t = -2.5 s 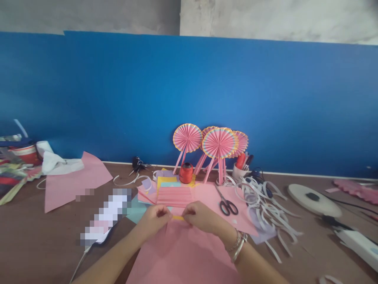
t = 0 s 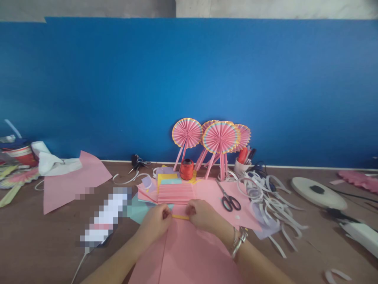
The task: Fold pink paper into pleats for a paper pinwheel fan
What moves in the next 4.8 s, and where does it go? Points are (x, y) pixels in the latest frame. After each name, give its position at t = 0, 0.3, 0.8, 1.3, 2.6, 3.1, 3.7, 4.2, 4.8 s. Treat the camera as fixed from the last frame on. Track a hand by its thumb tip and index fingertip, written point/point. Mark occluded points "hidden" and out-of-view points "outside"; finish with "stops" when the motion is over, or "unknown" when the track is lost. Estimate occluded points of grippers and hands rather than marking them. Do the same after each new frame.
left hand: (166, 217)/(168, 219) (166, 217)/(168, 220) (166, 218)/(168, 220) (165, 218)/(168, 221) (170, 233)/(181, 223) (171, 239)/(182, 227) stops
right hand: (196, 217)/(187, 215) (196, 218)/(187, 214) (196, 218)/(187, 213) (197, 220)/(187, 214) (196, 220)/(187, 214) (195, 218)/(186, 215) (200, 218)/(193, 215) (202, 219)/(193, 215) (203, 217)/(198, 212)

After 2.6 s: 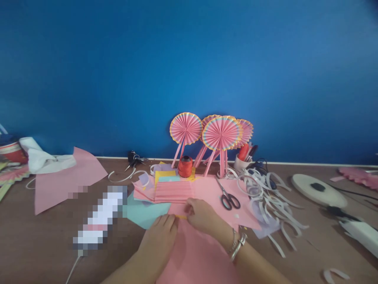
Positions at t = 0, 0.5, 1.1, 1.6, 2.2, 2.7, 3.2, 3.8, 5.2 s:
yellow paper strip: hidden hidden hidden hidden hidden (199, 179) (202, 186) (207, 193) (208, 201)
pleated pink paper: (174, 192) (174, 192) (174, 192) (174, 192) (174, 192) (174, 192) (174, 192) (186, 194) (170, 187)
left hand: (168, 232)/(179, 221) (169, 237)/(180, 224) (169, 237)/(180, 225) (168, 237)/(180, 225) (169, 236)/(182, 225) (169, 240)/(187, 227) (176, 246)/(186, 230) (182, 246)/(189, 236) (197, 250)/(203, 245)
right hand: (195, 219)/(186, 213) (193, 216)/(185, 213) (199, 216)/(191, 213) (201, 218)/(192, 213) (202, 215)/(196, 210) (203, 184)/(197, 185) unknown

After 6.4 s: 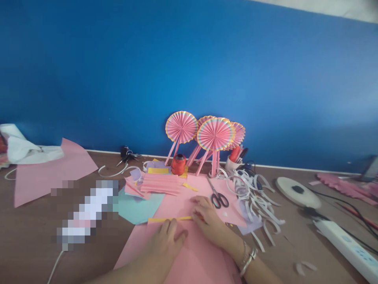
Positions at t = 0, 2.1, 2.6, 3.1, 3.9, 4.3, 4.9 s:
right hand: (195, 215)/(195, 222) (195, 214)/(194, 221) (195, 215)/(195, 223) (199, 213)/(198, 220) (205, 213)/(206, 219) (206, 213)/(207, 216) (216, 203)/(209, 202)

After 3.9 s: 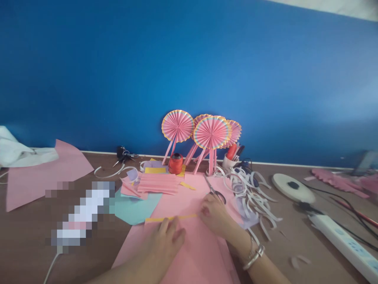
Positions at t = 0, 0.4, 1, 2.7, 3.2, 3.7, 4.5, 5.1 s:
short yellow paper strip: hidden hidden hidden hidden hidden hidden (203, 207) (202, 215)
left hand: (172, 251)/(181, 232) (169, 254)/(182, 232) (169, 252)/(180, 233) (177, 240)/(179, 235) (180, 242)/(181, 231) (178, 239)/(181, 231) (171, 245)/(187, 232) (188, 237)/(196, 236)
right hand: (203, 211)/(204, 217) (204, 211)/(205, 215) (214, 201)/(207, 200) (197, 183)/(194, 187) (138, 186)/(138, 188) (133, 184)/(134, 186) (208, 207)/(202, 210) (212, 214)/(203, 202)

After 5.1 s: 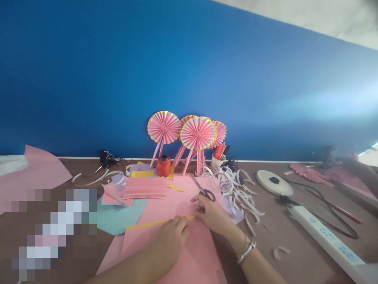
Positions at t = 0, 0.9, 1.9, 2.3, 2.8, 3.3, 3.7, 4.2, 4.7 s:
left hand: (177, 241)/(185, 239) (175, 241)/(185, 237) (178, 220)/(182, 215) (174, 216)/(177, 220) (175, 215)/(177, 220) (175, 211)/(177, 217) (180, 217)/(180, 223) (177, 226)/(183, 226) (176, 227)/(181, 231)
right hand: (200, 215)/(192, 203) (196, 214)/(192, 205) (198, 214)/(196, 217) (198, 212)/(194, 216) (198, 212)/(196, 217) (206, 193)/(206, 202) (203, 197)/(199, 200) (200, 198)/(198, 199) (201, 195)/(198, 198)

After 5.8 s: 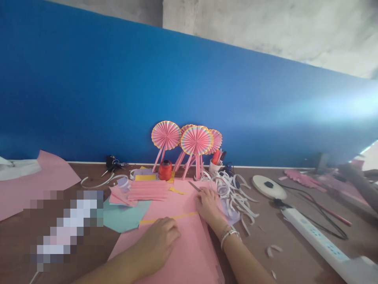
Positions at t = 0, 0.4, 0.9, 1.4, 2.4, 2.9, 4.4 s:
light blue paper strip: hidden (170, 210) (150, 213) (149, 220) (149, 221) (149, 222) (146, 223)
flat pink paper sheet: (179, 252) (169, 255) stops
left hand: (172, 239)/(180, 243) (171, 210)/(173, 216) (146, 212)/(145, 219) (137, 220)/(139, 225) (136, 224)/(137, 229) (137, 224)/(138, 230) (132, 229)/(139, 226)
right hand: (199, 198)/(197, 198) (175, 208)/(174, 215) (160, 213)/(154, 207) (160, 217)/(153, 214) (162, 224)/(154, 212) (163, 224)/(155, 212) (159, 224)/(154, 228)

